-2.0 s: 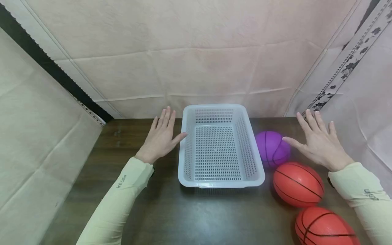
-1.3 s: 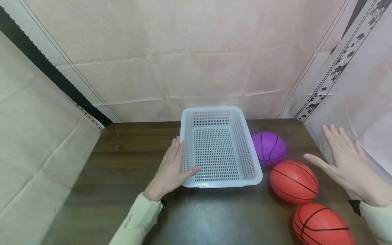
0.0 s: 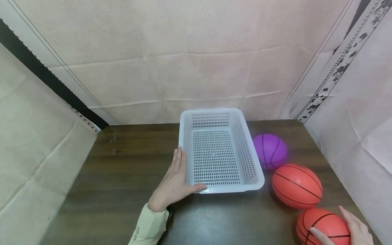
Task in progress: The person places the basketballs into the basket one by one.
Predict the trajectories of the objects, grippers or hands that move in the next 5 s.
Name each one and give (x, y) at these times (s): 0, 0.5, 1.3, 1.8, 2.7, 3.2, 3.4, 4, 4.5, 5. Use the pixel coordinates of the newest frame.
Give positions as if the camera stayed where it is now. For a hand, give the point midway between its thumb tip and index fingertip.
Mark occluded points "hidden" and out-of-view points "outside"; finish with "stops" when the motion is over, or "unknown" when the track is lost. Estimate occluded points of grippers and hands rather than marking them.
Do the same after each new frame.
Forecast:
small red basketball: (324, 229) (325, 231) (320, 230) (314, 224) (294, 209) (287, 197) (283, 196) (277, 186) (269, 178) (261, 174)
right hand: (327, 216) (325, 220) (319, 221) (314, 214) (297, 195) (291, 190) (286, 187) (279, 177) (272, 169) (262, 165)

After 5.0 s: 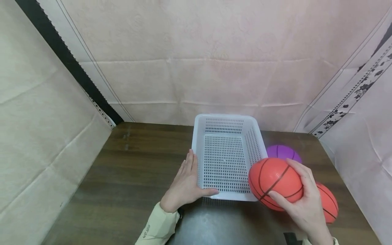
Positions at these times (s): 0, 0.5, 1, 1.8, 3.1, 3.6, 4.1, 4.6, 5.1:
small red basketball: (276, 184) (271, 178) (265, 174) hidden (250, 172) (247, 170) (246, 170) (244, 172) (242, 173)
right hand: (276, 175) (270, 171) (266, 169) unknown

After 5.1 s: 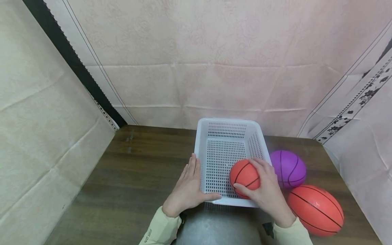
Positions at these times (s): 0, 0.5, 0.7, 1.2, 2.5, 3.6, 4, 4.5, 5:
small red basketball: (246, 179) (225, 180) stops
right hand: (240, 173) (244, 171) (248, 171) (272, 176) (328, 197) (320, 198) (321, 198) stops

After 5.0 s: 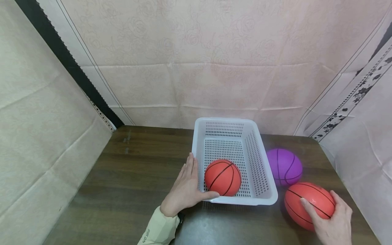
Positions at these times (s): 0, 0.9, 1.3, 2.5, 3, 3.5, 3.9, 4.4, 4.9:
large red basketball: (311, 206) (312, 207) (312, 207) (321, 211) (326, 209) (328, 208) (327, 207) (331, 207) (333, 207)
right hand: (320, 196) (320, 198) (320, 198) (331, 202) (336, 202) (337, 200) (336, 199) (342, 201) (346, 202)

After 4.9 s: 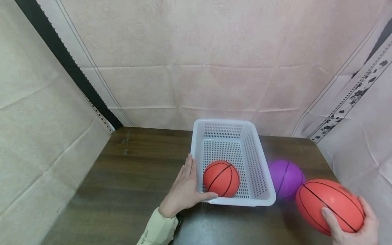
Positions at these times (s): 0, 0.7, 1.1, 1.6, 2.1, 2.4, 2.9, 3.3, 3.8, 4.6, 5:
large red basketball: (330, 208) (322, 202) (314, 198) (309, 194) (295, 190) (285, 188) (274, 186) (264, 182) (255, 177) (248, 169) (236, 179)
right hand: (343, 203) (334, 199) (326, 194) (320, 191) (304, 186) (293, 183) (278, 180) (267, 177) (258, 173) (256, 175) (267, 175)

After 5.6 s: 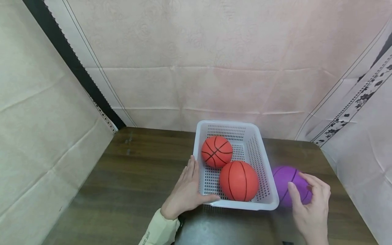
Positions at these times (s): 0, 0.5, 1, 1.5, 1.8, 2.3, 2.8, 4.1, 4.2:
right hand: (294, 180) (302, 179) (305, 177) (305, 176) (303, 175) (300, 176) (300, 176) (294, 178) (294, 179)

